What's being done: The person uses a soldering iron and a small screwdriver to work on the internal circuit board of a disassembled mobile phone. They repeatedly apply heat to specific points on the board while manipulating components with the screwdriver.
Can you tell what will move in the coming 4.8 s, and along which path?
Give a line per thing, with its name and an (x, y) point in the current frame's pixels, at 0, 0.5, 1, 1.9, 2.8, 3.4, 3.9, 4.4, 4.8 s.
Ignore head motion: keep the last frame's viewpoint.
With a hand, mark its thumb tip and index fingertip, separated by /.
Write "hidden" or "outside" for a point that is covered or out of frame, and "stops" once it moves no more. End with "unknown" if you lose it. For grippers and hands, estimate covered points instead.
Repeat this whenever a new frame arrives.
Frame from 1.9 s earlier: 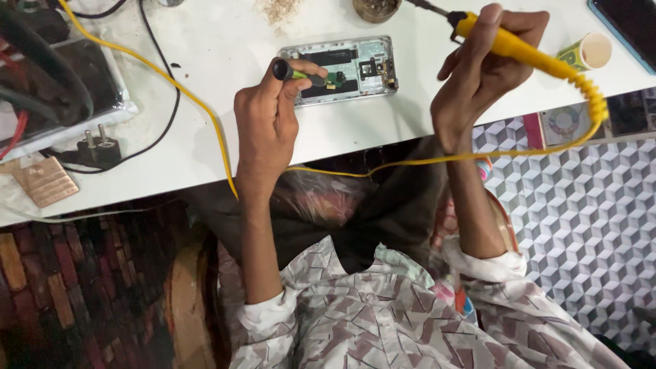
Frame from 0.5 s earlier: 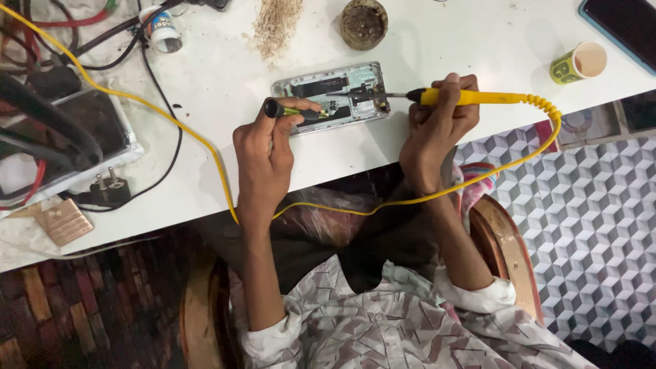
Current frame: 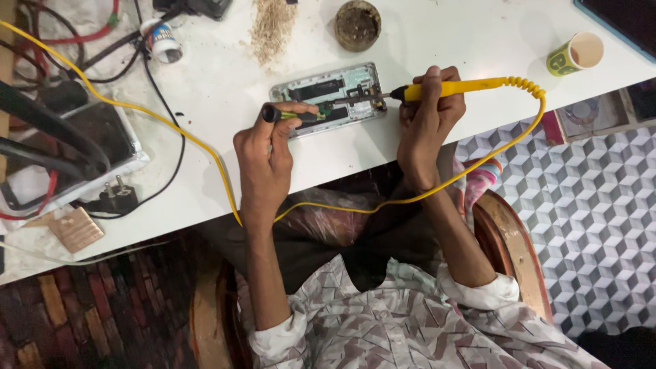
yellow soldering iron: (433, 90) (430, 91) (411, 71) (380, 47) (372, 52) (372, 39) (444, 100) (458, 56) (448, 58)
green and black screwdriver: (288, 116) (290, 115) (288, 102) (289, 113) (281, 112) (295, 119) stops
right hand: (437, 69)/(423, 89) (429, 74)/(418, 95) (377, 48)/(387, 75) (346, 46)/(361, 41) (345, 41)/(357, 62) (343, 32)/(357, 51) (442, 79)/(438, 84) (449, 50)/(453, 43) (435, 48)/(439, 43)

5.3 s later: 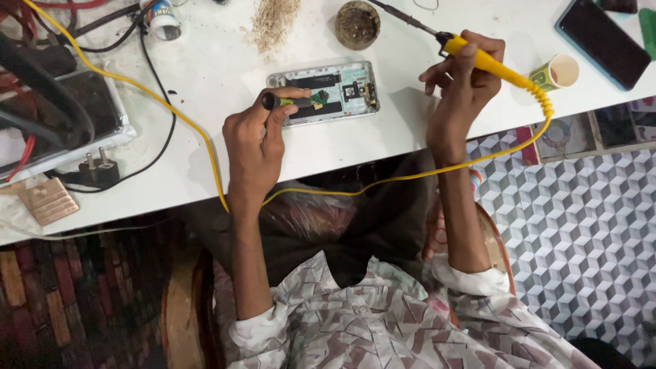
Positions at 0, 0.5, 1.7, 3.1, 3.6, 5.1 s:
yellow soldering iron: (472, 54) (442, 88) stops
green and black screwdriver: (286, 101) (256, 89) (273, 95) (272, 93) (272, 94) (256, 87)
small green circuit board: (319, 98) (319, 98) (319, 98) (319, 98) (319, 98) (302, 84)
left hand: (284, 100)/(297, 90) (257, 88)/(270, 81) (274, 94)/(286, 85) (272, 90)/(286, 82) (273, 92)/(286, 83) (256, 89)/(268, 74)
right hand: (470, 46)/(461, 43) (453, 73)/(432, 78) (455, 75)/(430, 86) (453, 74)/(430, 88) (451, 72)/(430, 86) (460, 74)/(434, 83)

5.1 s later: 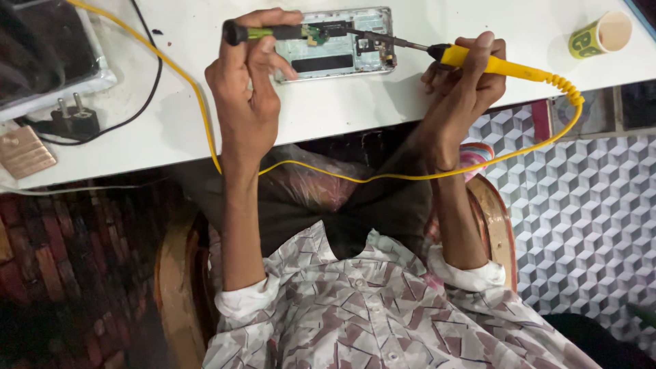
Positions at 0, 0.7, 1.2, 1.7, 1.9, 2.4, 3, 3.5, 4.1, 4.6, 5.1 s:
yellow soldering iron: (469, 58) (473, 45) (477, 49) (466, 54) (458, 58) (451, 59) (461, 63) (464, 68) (465, 61) (464, 60) (459, 66)
green and black screwdriver: (262, 33) (295, 13) (272, 14) (274, 19) (279, 21) (281, 22) (287, 26) (296, 32) (297, 33) (297, 27) (302, 36)
small green circuit board: (315, 36) (319, 42) (325, 62) (325, 71) (323, 70) (329, 66) (325, 66) (319, 64) stops
left hand: (262, 35)/(277, 18) (285, 5)/(297, 7) (275, 5)/(284, 11) (274, 18)/(292, 13) (279, 15)/(290, 14) (276, 16)/(292, 11) (285, 20)/(293, 22) (291, 31)/(305, 31) (291, 32)/(310, 14) (299, 28)/(309, 19) (297, 28)/(308, 27)
right hand: (493, 38)/(460, 49) (498, 30)/(465, 40) (502, 31)/(468, 41) (487, 34)/(462, 48) (476, 34)/(459, 53) (467, 35)/(454, 57) (486, 39)/(462, 57) (492, 48)/(464, 60) (493, 46)/(462, 58) (493, 42)/(466, 54) (490, 44)/(453, 63)

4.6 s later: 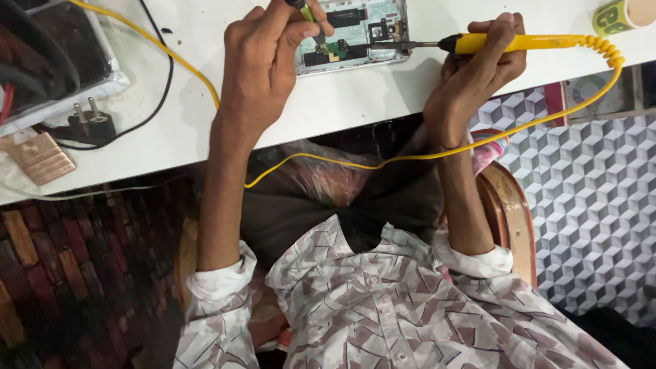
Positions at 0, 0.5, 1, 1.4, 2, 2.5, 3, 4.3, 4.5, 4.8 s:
yellow soldering iron: (482, 43) (477, 49) (464, 31) (445, 9) (441, 3) (436, 4) (441, 9) (445, 9) (426, 11) (440, 12)
green and black screwdriver: (308, 14) (313, 24) (310, 17) (302, 14) (298, 8) (295, 14) (295, 13) (294, 17) (302, 17) (304, 20)
left hand: (309, 16)/(320, 5) (308, 16)/(319, 14) (307, 14)/(319, 18) (299, 13)/(313, 12) (297, 5)/(308, 3) (296, 10)/(305, 10) (286, 10)/(302, 7) (290, 8)/(301, 1) (282, 13)/(298, 8) (292, 7)/(306, 2)
right hand: (514, 22)/(484, 37) (512, 24)/(471, 47) (448, 9)/outside (436, 14)/outside (422, 15)/outside (416, 19)/outside (420, 17)/outside (431, 24)/outside (438, 16)/outside (429, 22)/outside

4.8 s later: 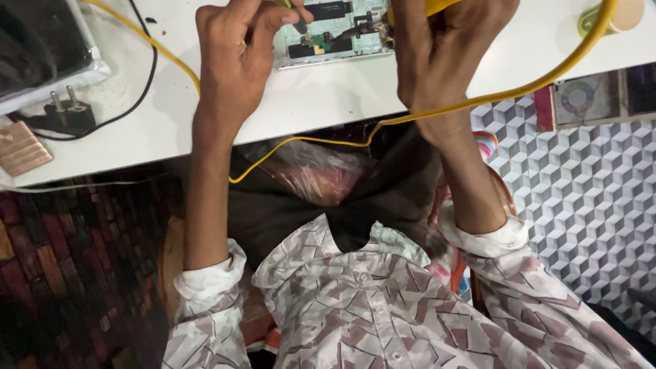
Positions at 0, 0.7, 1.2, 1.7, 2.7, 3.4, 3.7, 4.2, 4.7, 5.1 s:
yellow soldering iron: (428, 6) (419, 8) (389, 12) (428, 14) (478, 44) (469, 45) (468, 47) (455, 36) (359, 27) (433, 19)
green and black screwdriver: (293, 12) (292, 17) (297, 22) (288, 10) (296, 24) (298, 28) (298, 25) (305, 28) (310, 31) (307, 25)
left hand: outside (278, 9)/(290, 7) (283, 4)/(293, 10) outside (278, 9)/(291, 16) (286, 12)/(292, 20) (279, 10)/(289, 16) (280, 14)/(283, 21) (283, 24)/(285, 32) (281, 16)/(275, 16)
right hand: (418, 17)/outside (407, 22)/outside (410, 11)/outside (397, 26)/outside (516, 25)/(478, 33) (505, 23)/(470, 38) (504, 20)/(463, 43) (436, 16)/(438, 7) (438, 15)/outside (395, 31)/outside

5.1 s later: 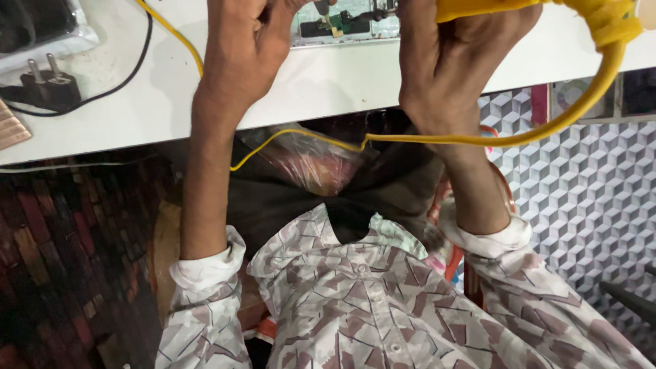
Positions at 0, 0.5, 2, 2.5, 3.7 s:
yellow soldering iron: (456, 7) (383, 8) (456, 63) (475, 59) (511, 12)
green and black screwdriver: (322, 7) (316, 9) outside hidden outside
small green circuit board: (338, 24) (338, 24) (327, 10) (332, 14) (332, 14)
left hand: outside outside/(293, 7) outside outside outside
right hand: (414, 19)/outside (456, 8)/outside (475, 34)/(448, 48) (494, 43)/(464, 49) (531, 1)/outside

